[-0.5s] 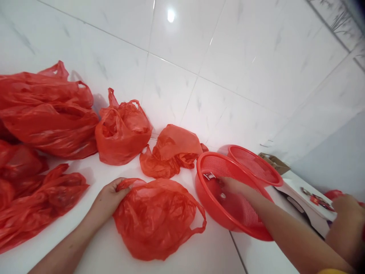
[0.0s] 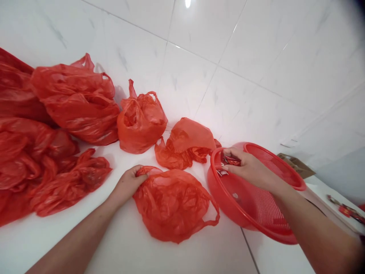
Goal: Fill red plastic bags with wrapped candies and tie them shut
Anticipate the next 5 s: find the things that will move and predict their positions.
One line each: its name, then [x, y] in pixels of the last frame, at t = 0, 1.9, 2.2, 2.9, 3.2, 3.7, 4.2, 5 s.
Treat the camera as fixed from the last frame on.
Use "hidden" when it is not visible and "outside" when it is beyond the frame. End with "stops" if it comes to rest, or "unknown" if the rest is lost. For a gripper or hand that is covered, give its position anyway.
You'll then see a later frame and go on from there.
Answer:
open red plastic bag: [174, 205] [174, 208] [173, 208] [170, 205] [174, 196] [172, 194] [172, 195] [172, 197]
handful of wrapped candies: [231, 160] [172, 194] stops
small bunch of wrapped candies: [222, 173] hidden [222, 168] [170, 187] stops

